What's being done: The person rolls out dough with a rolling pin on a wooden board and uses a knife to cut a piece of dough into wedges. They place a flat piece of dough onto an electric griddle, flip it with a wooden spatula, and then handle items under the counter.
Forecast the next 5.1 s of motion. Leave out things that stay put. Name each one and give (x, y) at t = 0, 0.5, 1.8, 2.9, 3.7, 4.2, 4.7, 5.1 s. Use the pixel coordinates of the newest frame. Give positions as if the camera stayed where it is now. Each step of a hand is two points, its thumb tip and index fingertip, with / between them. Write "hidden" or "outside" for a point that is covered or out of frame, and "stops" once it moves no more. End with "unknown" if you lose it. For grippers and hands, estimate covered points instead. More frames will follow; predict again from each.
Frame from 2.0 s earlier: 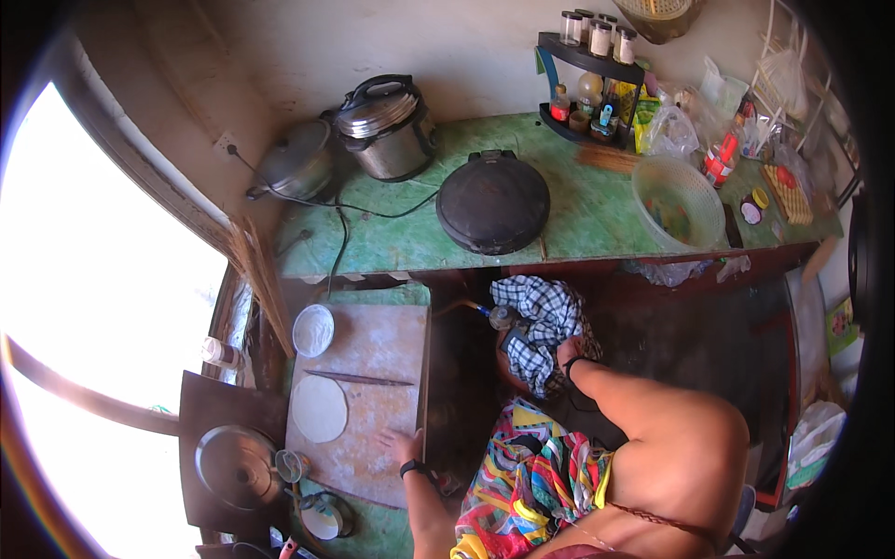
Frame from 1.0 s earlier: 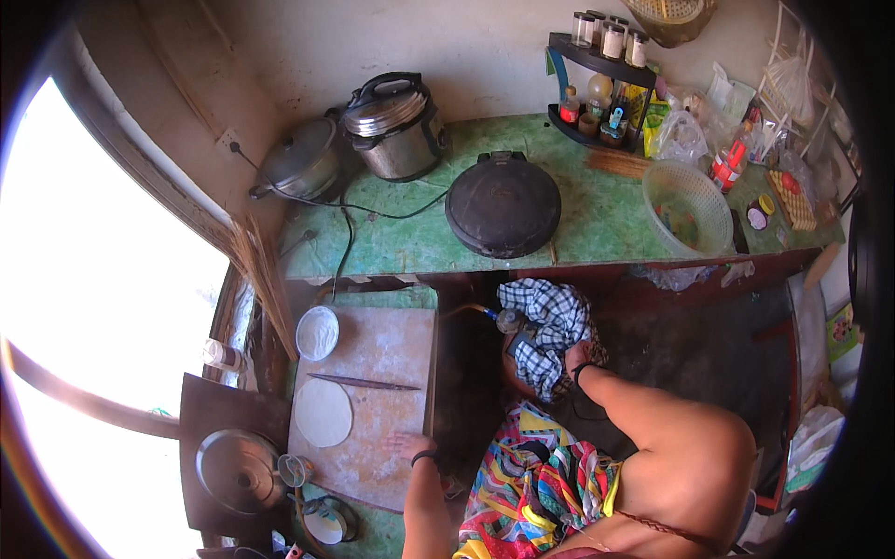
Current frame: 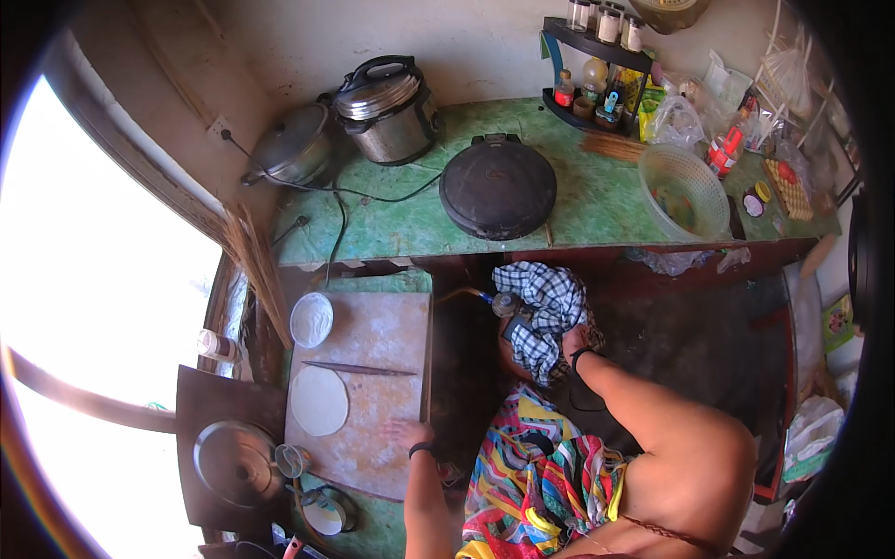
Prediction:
left hand: (422, 423)/(387, 421) (430, 424)/(392, 424) (389, 354)/(415, 326) (362, 469)/(367, 456) (384, 438)/(397, 430) (382, 439)/(395, 434) (373, 448)/(386, 445) (365, 452)/(380, 446)
right hand: (579, 346)/(583, 347) (575, 355)/(579, 355) (405, 340)/(396, 317) (421, 374)/(419, 359) (503, 344)/(500, 333) (497, 352)/(493, 341) (503, 369)/(496, 357) (498, 376)/(491, 363)

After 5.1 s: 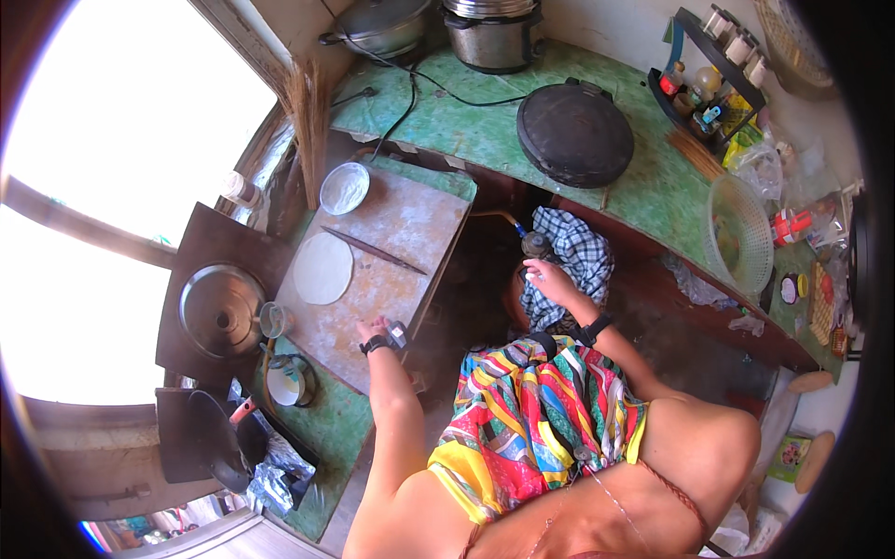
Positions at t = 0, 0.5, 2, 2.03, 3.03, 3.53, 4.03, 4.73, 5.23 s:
black round electric griddle lid: (576, 133) (576, 133) (576, 133) (576, 133) (617, 132) (631, 48) (639, 42) stops
thin dark wooden rolling pin: (373, 250) (373, 250) (373, 250) (373, 250) (373, 250) (373, 250) (373, 250) (429, 244) (399, 253)
left hand: (355, 319)/(371, 319) (356, 332)/(369, 329) (385, 283)/(389, 279) (382, 288)/(385, 283) (347, 322)/(350, 315) (354, 350)/(353, 342) (366, 374)/(364, 367) (379, 338)/(378, 329) (331, 352)/(335, 344)
right hand: (529, 278)/(526, 264) (530, 284)/(525, 271) (320, 391)/(270, 364) (327, 372)/(279, 337) (603, 171)/(598, 126) (643, 9)/(647, 6) outside (455, 264)/(453, 247) (426, 268)/(428, 255)

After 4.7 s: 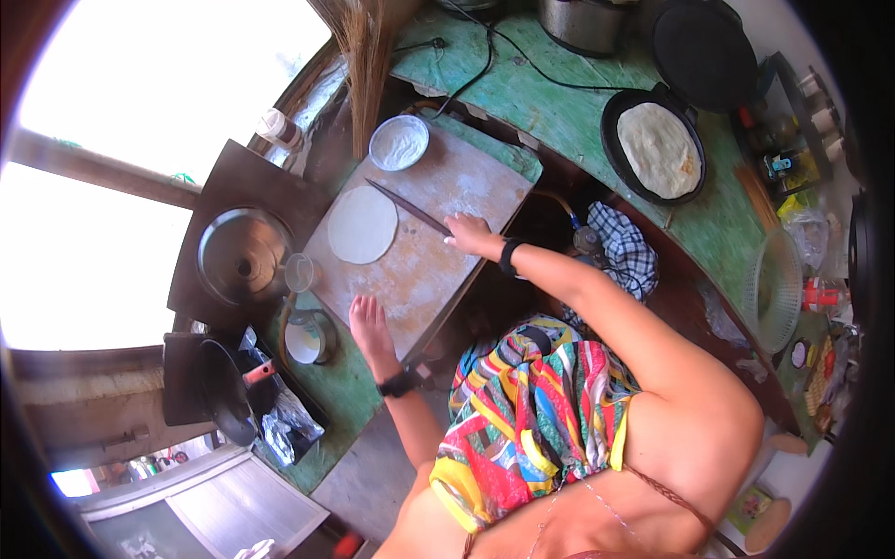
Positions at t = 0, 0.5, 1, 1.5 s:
thin dark wooden rolling pin: (421, 214) (391, 218) (629, 208) (689, 224)
left hand: (353, 297)/(356, 286) (308, 301)/(316, 292) (361, 224)/(368, 216) (383, 216)/(389, 206)
right hand: (446, 238)/(449, 220) (419, 233)/(425, 220) (631, 272)/(635, 275) (705, 286)/(715, 286)

